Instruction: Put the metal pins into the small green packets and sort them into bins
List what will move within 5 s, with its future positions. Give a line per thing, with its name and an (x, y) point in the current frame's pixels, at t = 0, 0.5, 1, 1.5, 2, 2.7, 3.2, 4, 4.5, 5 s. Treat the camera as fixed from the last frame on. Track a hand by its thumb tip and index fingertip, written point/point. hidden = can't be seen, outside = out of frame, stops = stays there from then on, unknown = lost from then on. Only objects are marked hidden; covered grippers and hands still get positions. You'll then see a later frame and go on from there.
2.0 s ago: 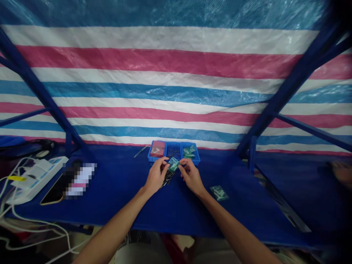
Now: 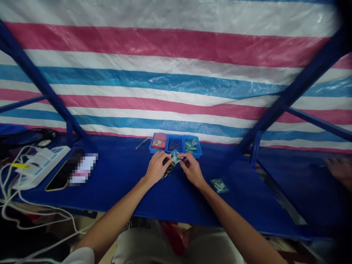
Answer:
right hand: (180, 160)/(178, 158) (184, 156)/(183, 159) (182, 159)/(180, 153) (182, 158)/(180, 163) (184, 156)/(181, 156) (180, 161)/(177, 158) (182, 157)/(183, 156) (180, 162)/(179, 154) (182, 158)/(180, 157) (186, 154)/(183, 158)

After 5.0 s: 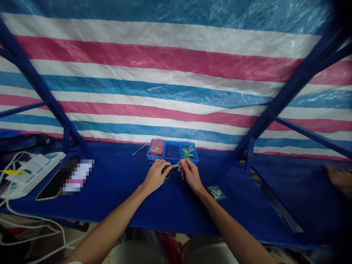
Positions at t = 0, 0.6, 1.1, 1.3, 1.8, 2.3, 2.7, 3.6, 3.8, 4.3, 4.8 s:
small green packet: (175, 166) (175, 159) (188, 153) (188, 152) hidden hidden hidden hidden hidden hidden hidden
small green packet: (216, 193) (216, 193) (216, 193) (208, 188) (187, 176) (177, 173) (179, 159) (183, 159) (179, 161) stops
left hand: (171, 168)/(172, 166) (167, 162)/(168, 160) (167, 164)/(169, 163) (174, 173)/(172, 166) (176, 177)/(176, 166) (173, 171)/(177, 169) (175, 161)/(174, 165) (181, 158)/(184, 156) (173, 160)/(175, 160) (174, 163)/(176, 162) (173, 162)/(175, 158)
right hand: (182, 160)/(180, 164) (179, 165)/(178, 164) (190, 160)/(187, 154) (200, 173)/(200, 166) (189, 172)/(184, 170) (182, 167)/(181, 168) (184, 162)/(181, 164) (187, 162)/(185, 156) (183, 162)/(183, 159) (182, 164)/(178, 161) (182, 162)/(180, 160)

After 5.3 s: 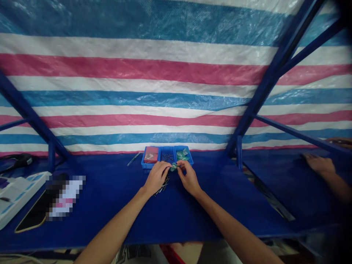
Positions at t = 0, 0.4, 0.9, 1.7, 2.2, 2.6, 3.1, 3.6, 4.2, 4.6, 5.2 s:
small green packet: (173, 167) (173, 168) (172, 170) (171, 168) (174, 174) (171, 168) (170, 174) (172, 170) (170, 169) (171, 169) (174, 169)
left hand: (169, 168)/(173, 167) (170, 170)/(174, 167) (169, 170)/(174, 167) (169, 167)/(169, 172) (170, 173)/(176, 168) (170, 171)/(172, 171) (167, 168)/(167, 175) (171, 176)/(174, 164) (171, 171)/(168, 176) (171, 173)/(172, 169) (171, 173)/(168, 161)
right hand: (178, 167)/(177, 163) (177, 169)/(177, 168) (176, 169)/(174, 168) (175, 173)/(172, 167) (177, 168)/(178, 170) (178, 168)/(174, 169) (175, 172)/(172, 172) (177, 168)/(178, 174) (174, 175)/(172, 170) (174, 173)/(173, 171) (176, 170)/(175, 169)

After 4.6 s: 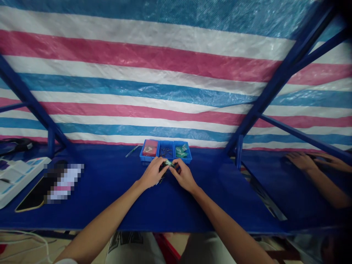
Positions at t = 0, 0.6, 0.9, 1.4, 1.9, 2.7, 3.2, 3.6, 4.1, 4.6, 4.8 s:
small green packet: (168, 163) (172, 163) (184, 155) (181, 152) (181, 152) hidden hidden hidden hidden hidden hidden
left hand: (168, 167)/(169, 163) (168, 167)/(167, 156) (166, 164)/(166, 158) (166, 166)/(167, 168) (167, 180)/(165, 172) (167, 175)/(168, 170) (167, 173)/(166, 171) (166, 173)/(165, 171) (167, 173)/(166, 168) stops
right hand: (171, 167)/(171, 166) (174, 165)/(172, 163) (186, 158)/(186, 155) (189, 156)/(185, 153) (187, 158)/(183, 154) (170, 169)/(168, 171) (170, 170)/(169, 171) (170, 168)/(170, 169) (171, 167)/(172, 167) stops

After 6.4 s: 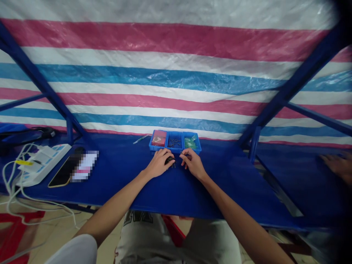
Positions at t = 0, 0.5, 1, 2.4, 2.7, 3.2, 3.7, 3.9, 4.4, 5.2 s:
right hand: (181, 155)/(182, 155) (181, 154)/(181, 155) (182, 148)/(180, 151) (175, 159)/(175, 159) (175, 159)/(176, 159) (179, 156)/(182, 158) (183, 153)/(182, 154) (185, 151)/(183, 157) stops

